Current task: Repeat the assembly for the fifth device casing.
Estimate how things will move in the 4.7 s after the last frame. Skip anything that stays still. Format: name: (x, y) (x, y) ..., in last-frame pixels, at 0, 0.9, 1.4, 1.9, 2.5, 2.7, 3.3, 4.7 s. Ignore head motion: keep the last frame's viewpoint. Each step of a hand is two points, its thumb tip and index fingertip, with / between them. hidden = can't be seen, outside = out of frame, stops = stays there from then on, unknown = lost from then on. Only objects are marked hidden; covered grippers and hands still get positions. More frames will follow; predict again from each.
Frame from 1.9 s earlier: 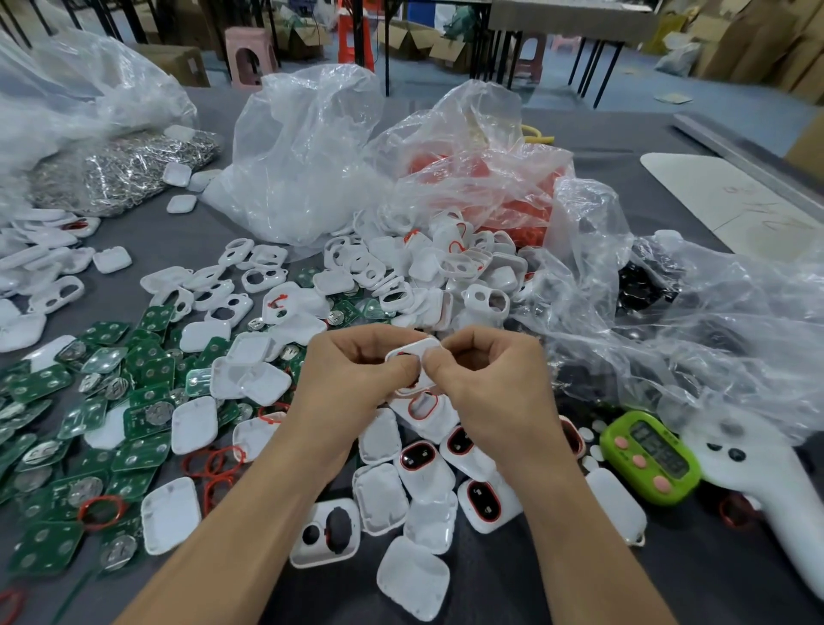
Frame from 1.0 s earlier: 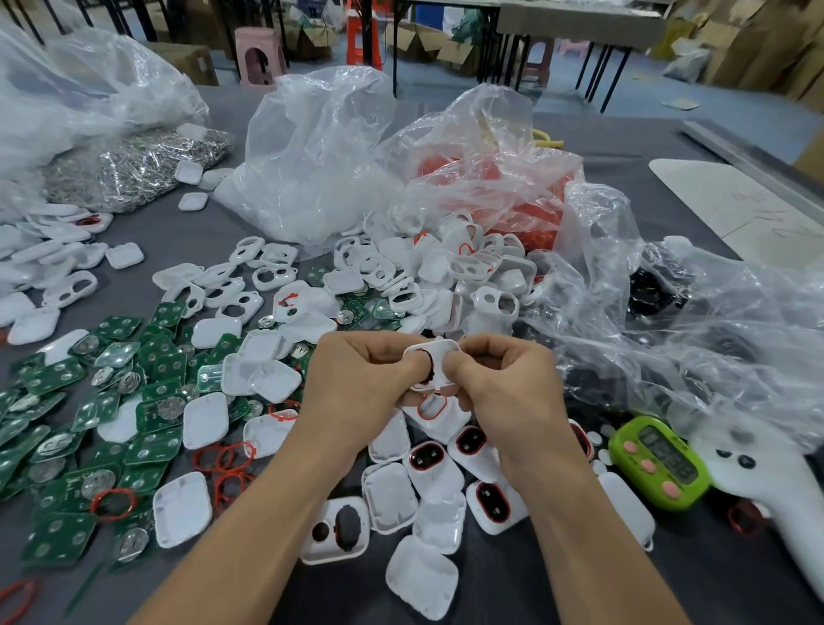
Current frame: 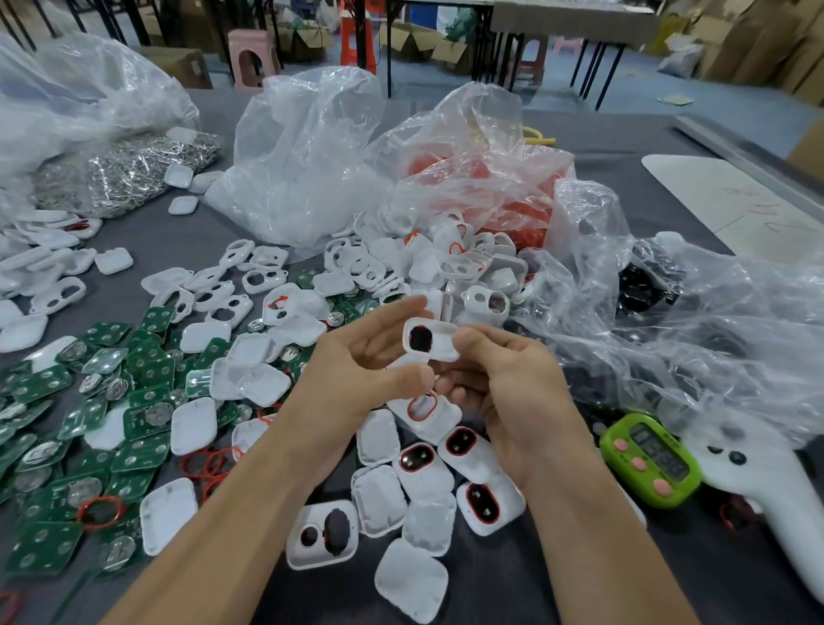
white front casing with dark oval window: (431, 340) (273, 276) (205, 269) (202, 271) (206, 269) (220, 270) (386, 331) (384, 330)
translucent white insert: hidden hidden hidden hidden (300, 311) (315, 340) (423, 312) (385, 335)
left hand: (434, 373)/(429, 307) (250, 268)/(284, 262) (177, 260)/(220, 252) (176, 263)/(217, 255) (177, 253)/(230, 252) (200, 256)/(242, 256) (374, 326)/(402, 306) (381, 316)/(410, 310)
right hand: (450, 336)/(430, 340) (401, 333)/(381, 327) (339, 317)/(314, 302) (299, 335)/(287, 323) (324, 320)/(316, 323) (327, 338)/(327, 335) (426, 327)/(428, 307) (402, 351)/(398, 338)

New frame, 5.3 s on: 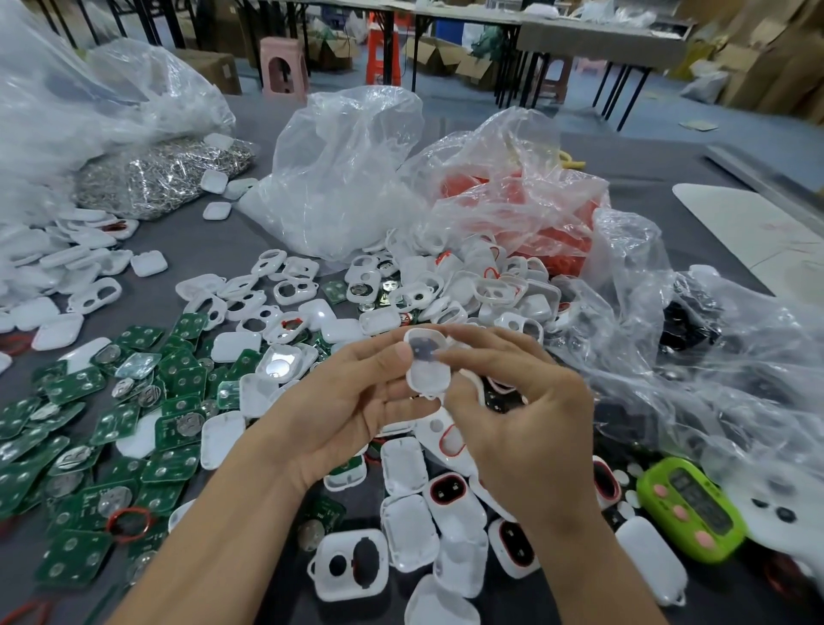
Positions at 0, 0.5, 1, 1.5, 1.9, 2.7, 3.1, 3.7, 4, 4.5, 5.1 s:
white front casing with dark oval window: (426, 358) (442, 377) (312, 301) (281, 287) (314, 300) (394, 349) (354, 326) (356, 331) (363, 340) (317, 301) (389, 345)
translucent white insert: (427, 362) (442, 376) (312, 300) (281, 286) (314, 299) (394, 348) (354, 324) (356, 331) (363, 338) (317, 300) (389, 344)
green circuit board with coin battery: hidden hidden hidden hidden hidden hidden hidden (415, 443) (415, 443) (416, 435) (458, 365)
left hand: (416, 344)/(448, 335) (430, 361)/(467, 348) (289, 293)/(330, 280) (260, 282)/(297, 270) (292, 294)/(329, 278) (372, 337)/(414, 324) (336, 315)/(375, 306) (347, 333)/(378, 302) (352, 342)/(386, 308) (296, 298)/(333, 282) (386, 338)/(412, 320)
right hand: (448, 376)/(434, 349) (443, 376)/(445, 343) (451, 374)/(429, 355) (392, 378)/(381, 374) (485, 374)/(460, 355) (520, 416)/(503, 405) (495, 408)/(486, 389) (474, 427)/(452, 432) (484, 409)/(471, 397) (418, 434)/(394, 412) (446, 372)/(452, 373)

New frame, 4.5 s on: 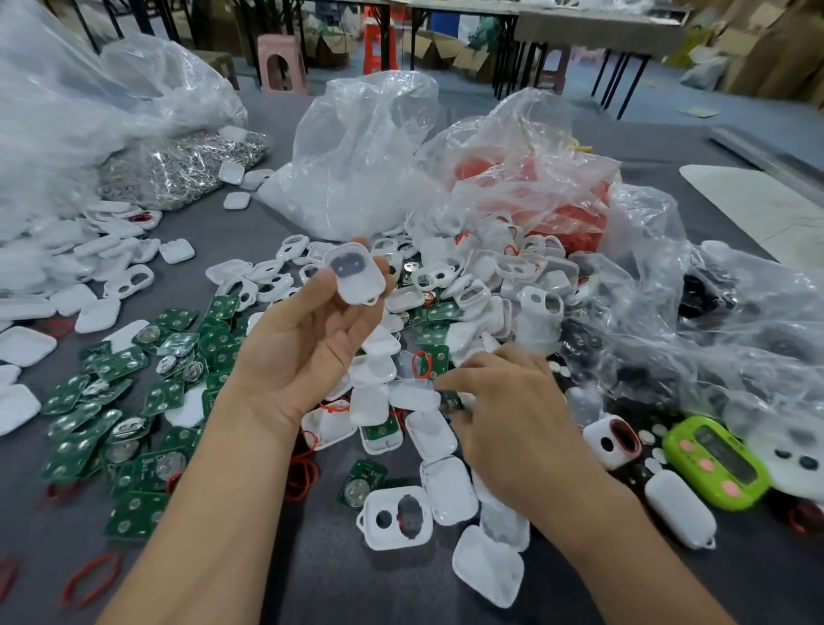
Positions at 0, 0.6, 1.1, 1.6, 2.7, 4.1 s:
white front casing with dark oval window: (355, 273) (427, 311) (459, 339) (467, 352) (469, 353) (472, 366)
translucent white insert: (355, 272) (427, 310) (459, 338) hidden hidden hidden
green circuit board with coin battery: (449, 402) (491, 330) (500, 331) (472, 349) (474, 349) (472, 362)
left hand: (334, 271)/(370, 253) (426, 303)/(447, 288) (450, 316)/(486, 316) (459, 322)/(494, 319) (460, 327)/(494, 326) (474, 379)/(500, 351)
right hand: (452, 401)/(428, 381) (479, 338)/(487, 337) (511, 331)/(519, 320) (488, 341)/(491, 331) (490, 332)/(489, 326) (477, 349)/(476, 331)

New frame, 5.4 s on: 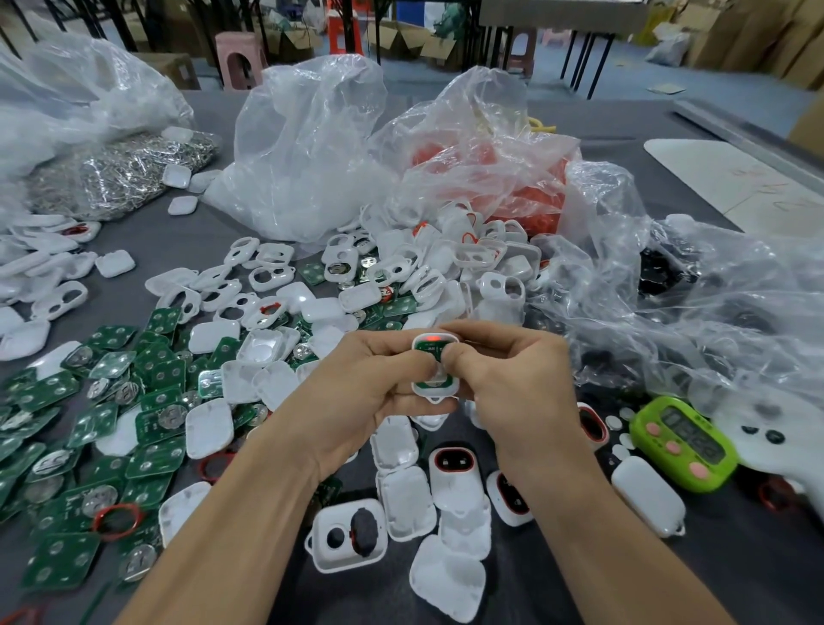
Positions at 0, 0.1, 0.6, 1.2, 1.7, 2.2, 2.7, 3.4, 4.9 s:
white front casing with dark oval window: (435, 366) (432, 363) (427, 358) (421, 350) (383, 328) (375, 325) (404, 344) (414, 348) (424, 359)
green circuit board with coin battery: (435, 362) (432, 359) (428, 355) (421, 348) (383, 325) (375, 322) (404, 340) (406, 344) hidden
white back cover: hidden hidden hidden hidden hidden (467, 289) (435, 333) (430, 350) (426, 359)
left hand: (435, 370)/(463, 349) (432, 367)/(460, 347) (425, 362)/(454, 349) (420, 353)/(449, 339) (382, 326)/(402, 311) (373, 322)/(392, 310) (409, 341)/(433, 317) (398, 321)/(439, 321) (422, 340)/(447, 326)
right hand: (446, 351)/(435, 329) (443, 349)/(436, 331) (429, 367)/(426, 327) (439, 350)/(437, 312) (462, 296)/(447, 275) (459, 306)/(461, 267) (433, 364)/(441, 296) (445, 363)/(435, 314) (433, 392)/(429, 325)

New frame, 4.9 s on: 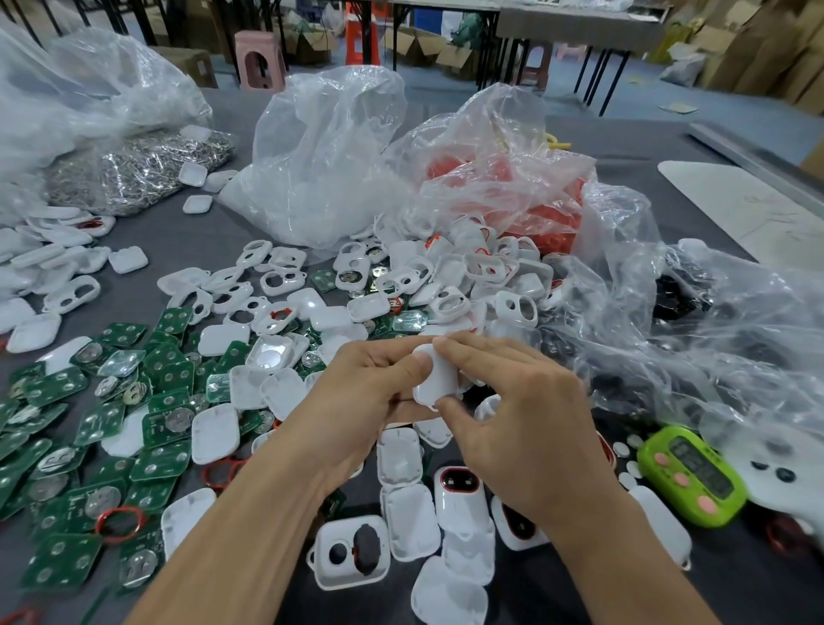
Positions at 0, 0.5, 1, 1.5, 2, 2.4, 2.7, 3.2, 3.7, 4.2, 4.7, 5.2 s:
white front casing with dark oval window: (433, 376) (436, 367) (447, 373) (449, 381) (453, 353) (452, 360) (445, 359) (453, 362) (479, 368) (455, 375) stops
white back cover: (435, 376) (438, 366) (447, 373) (449, 381) (453, 352) (453, 357) (447, 353) hidden hidden hidden hidden hidden
left hand: (432, 357)/(457, 344) (430, 351)/(454, 336) (443, 361)/(465, 341) (452, 360)/(472, 341) (440, 361)/(459, 335) (437, 365)/(456, 330) (456, 354)/(462, 316) (466, 397)/(466, 312) (462, 355)/(476, 331) (459, 356)/(472, 341) stops
right hand: (441, 410)/(440, 342) (445, 389)/(441, 330) (459, 357)/(449, 335) (459, 360)/(461, 344) (465, 364)/(460, 342) (457, 382)/(458, 356) (454, 374)/(450, 354) (441, 368)/(423, 368) (468, 356)/(447, 364) (454, 393)/(424, 368) (451, 405)/(427, 374) (447, 406)/(426, 375)

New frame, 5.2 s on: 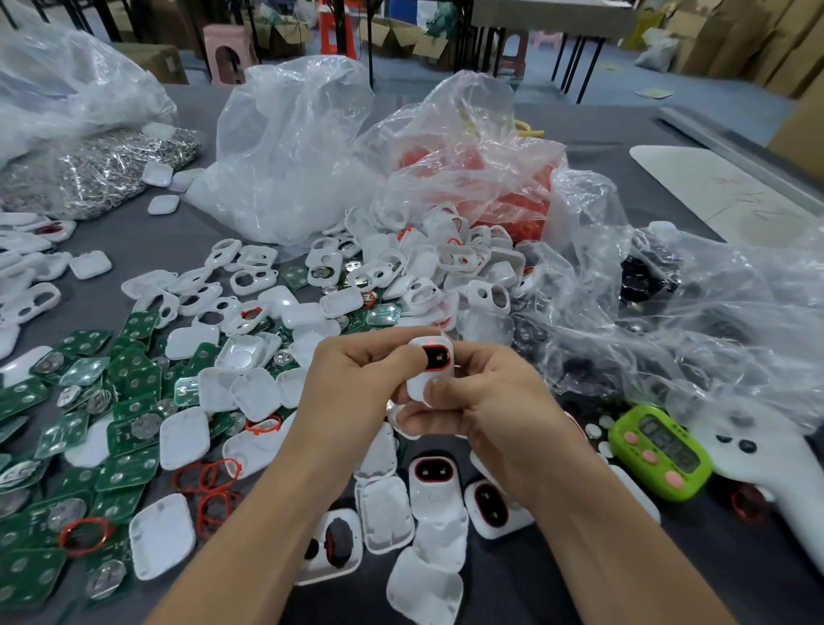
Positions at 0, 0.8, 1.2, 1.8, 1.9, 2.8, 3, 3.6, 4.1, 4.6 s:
white front casing with dark oval window: (430, 369) (423, 350) (431, 361) (423, 348) (418, 348) (403, 340) (415, 344) (430, 355) (426, 361) (435, 378)
left hand: (433, 347)/(445, 333) (424, 338)/(409, 315) (428, 355)/(417, 337) (428, 353)/(409, 329) (430, 357)/(410, 330) (408, 352)/(399, 312) (421, 356)/(403, 319) (429, 354)/(437, 325) (429, 355)/(430, 338) (450, 397)/(435, 360)
right hand: (420, 397)/(397, 367) (434, 353)/(429, 348) (444, 371)/(441, 360) (446, 368)/(432, 342) (439, 367)/(427, 345) (421, 370)/(418, 341) (427, 369)/(422, 345) (429, 363)/(420, 353) (424, 364)/(417, 367) (432, 402)/(442, 371)

